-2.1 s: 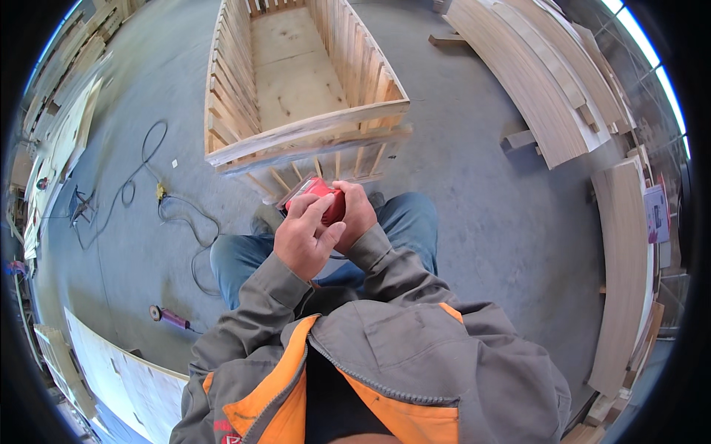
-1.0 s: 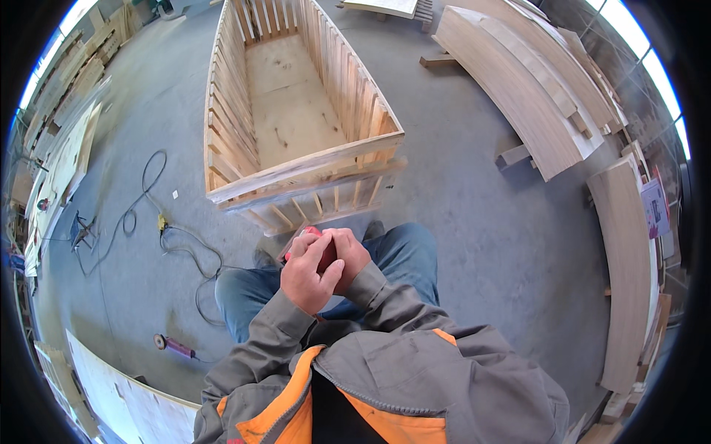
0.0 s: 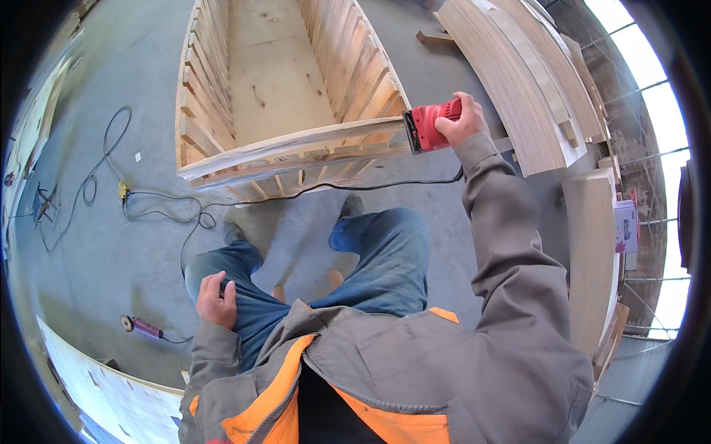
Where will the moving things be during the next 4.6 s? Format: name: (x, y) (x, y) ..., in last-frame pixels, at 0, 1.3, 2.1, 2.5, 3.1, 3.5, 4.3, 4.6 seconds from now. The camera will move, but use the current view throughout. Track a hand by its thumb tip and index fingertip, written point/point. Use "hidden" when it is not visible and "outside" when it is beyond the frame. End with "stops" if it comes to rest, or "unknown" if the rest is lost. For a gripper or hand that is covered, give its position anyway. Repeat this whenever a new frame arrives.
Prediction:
red electric palm sander: (431, 125) (380, 126) (472, 171) (490, 218) (483, 223) (482, 227) stops
left hand: (231, 284)/(224, 274) (227, 281)/(224, 273) (325, 171)/(325, 148) (349, 129)/(344, 127) (350, 133)/(342, 130) (369, 133)/(363, 123) (367, 124)/(357, 123) (370, 125)/(358, 125)
right hand: (442, 119)/(457, 94) (385, 123)/(400, 92) (481, 173)/(502, 161) (497, 221)/(514, 215) (492, 226)/(508, 220) (491, 230)/(507, 223) (488, 236)/(503, 230) (488, 235)/(504, 229)

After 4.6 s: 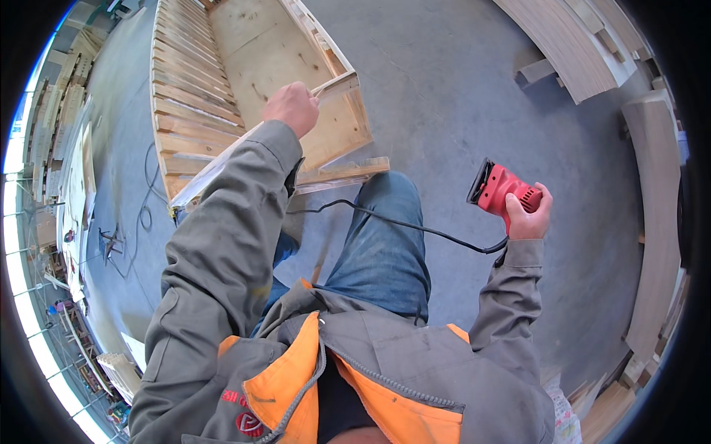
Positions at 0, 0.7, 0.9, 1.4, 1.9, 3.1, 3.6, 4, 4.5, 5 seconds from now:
red electric palm sander: (502, 190) (502, 196) (505, 197) (508, 213) (509, 190) (263, 143) (280, 122) (309, 99) stops
thin wood splinter: hidden (326, 128) (365, 131) (460, 149) stops
left hand: (316, 100)/(305, 104) (318, 143)/(310, 145) (365, 118)/(356, 116) (332, 114)/(324, 87) (329, 129)/(326, 106) (277, 183)/(240, 152) (301, 167)/(257, 123) (320, 148)/(308, 104) (319, 145)/(314, 104) (312, 153)/(313, 110)
right hand: (512, 195)/(536, 184) (513, 201)/(537, 190) (515, 202)/(539, 191) (518, 218)/(541, 209) (520, 197)/(545, 191) (256, 149)/(306, 132) (269, 131)/(315, 115) (299, 108)/(339, 97) (303, 109)/(339, 93) (301, 115)/(337, 99)

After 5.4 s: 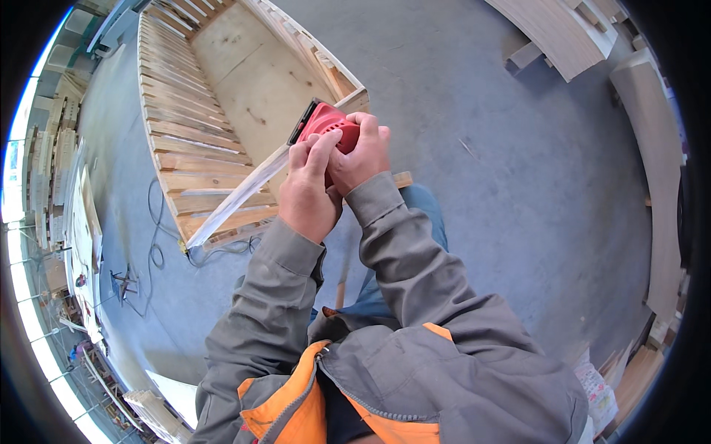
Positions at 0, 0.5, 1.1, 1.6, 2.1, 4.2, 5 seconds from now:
red electric palm sander: (324, 125) (326, 129) (320, 131) (319, 131) (318, 134) (326, 147) (336, 141)
left hand: (338, 180)/(337, 136) (338, 180)/(340, 134) (335, 185)/(337, 139) (334, 185)/(335, 139) (332, 186)/(331, 140) (330, 200)/(334, 166) (339, 191)/(323, 172)
right hand: (320, 140)/(352, 119) (322, 139)/(354, 117) (318, 145)/(350, 121) (317, 146)/(348, 123) (317, 146)/(349, 122) (326, 168)/(356, 149) (346, 164)/(367, 144)

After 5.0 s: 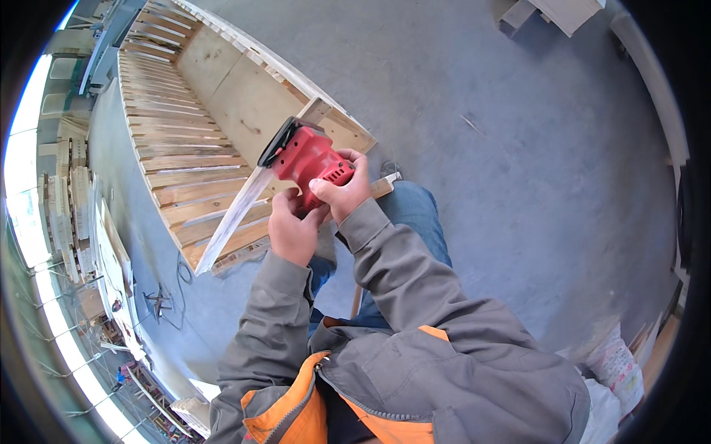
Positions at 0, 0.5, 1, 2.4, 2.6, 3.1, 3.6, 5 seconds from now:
red electric palm sander: (304, 158) (306, 157) (307, 152) (262, 205) (279, 185) (271, 202) (303, 159) (275, 184)
left hand: (318, 208)/(300, 191) (323, 204)/(310, 189) (323, 202)/(311, 186) (282, 246)/(272, 226) (292, 224)/(287, 209) (295, 232)/(290, 225) (320, 199)/(310, 195) (295, 220)/(293, 212)
right hand: (315, 182)/(339, 153) (318, 180)/(340, 153) (320, 176)/(341, 152) (272, 229)/(294, 196) (286, 213)/(309, 182) (284, 222)/(302, 188) (314, 184)/(335, 157) (288, 207)/(310, 174)

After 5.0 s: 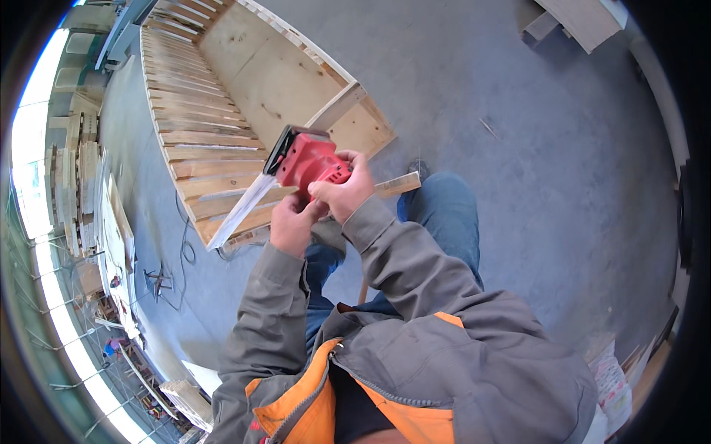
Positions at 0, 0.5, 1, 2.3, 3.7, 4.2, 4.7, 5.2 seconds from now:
red electric palm sander: (306, 161) (350, 114) (327, 132) (293, 167) (244, 302) (249, 278) (235, 264) (230, 259)
left hand: (322, 199)/(318, 191) (354, 153)/(359, 159) (326, 165)/(337, 171) (307, 196)/(319, 198) (255, 316)/(253, 292) (261, 289)/(255, 275) (247, 275)/(241, 262) (240, 271)/(236, 259)
right hand: (318, 184)/(340, 155) (354, 132)/(386, 112) (324, 150)/(358, 123) (297, 182)/(328, 149) (277, 323)/(264, 290) (269, 305)/(260, 285) (247, 292)/(245, 273) (238, 287)/(238, 273)

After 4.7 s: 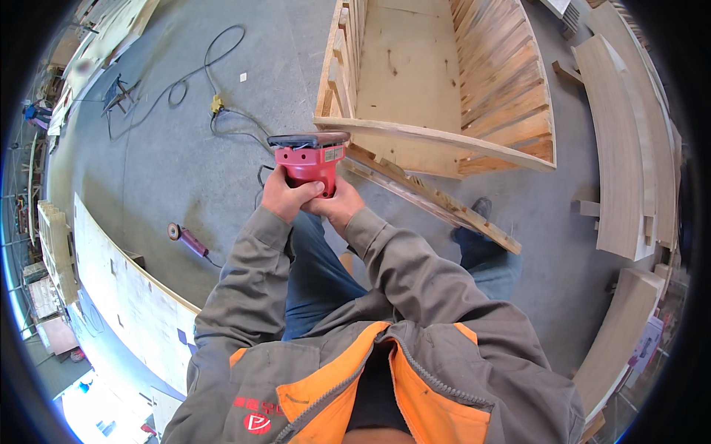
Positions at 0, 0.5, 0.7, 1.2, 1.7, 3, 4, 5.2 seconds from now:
red electric palm sander: (309, 161) (311, 152) (320, 148) (322, 148) (368, 147) (346, 137) (338, 145) (331, 147)
left hand: (317, 185)/(308, 164) (315, 174)/(306, 155) (322, 170)/(312, 153) (328, 170)/(313, 154) (380, 170)/(352, 159) (354, 170)/(328, 166) (340, 177)/(319, 165) (332, 178)/(315, 163)
right hand: (304, 203)/(307, 179) (303, 191)/(302, 172) (310, 188)/(308, 171) (318, 188)/(312, 172) (368, 187)/(361, 170) (360, 190)/(345, 167) (343, 193)/(334, 167) (330, 197)/(324, 169)

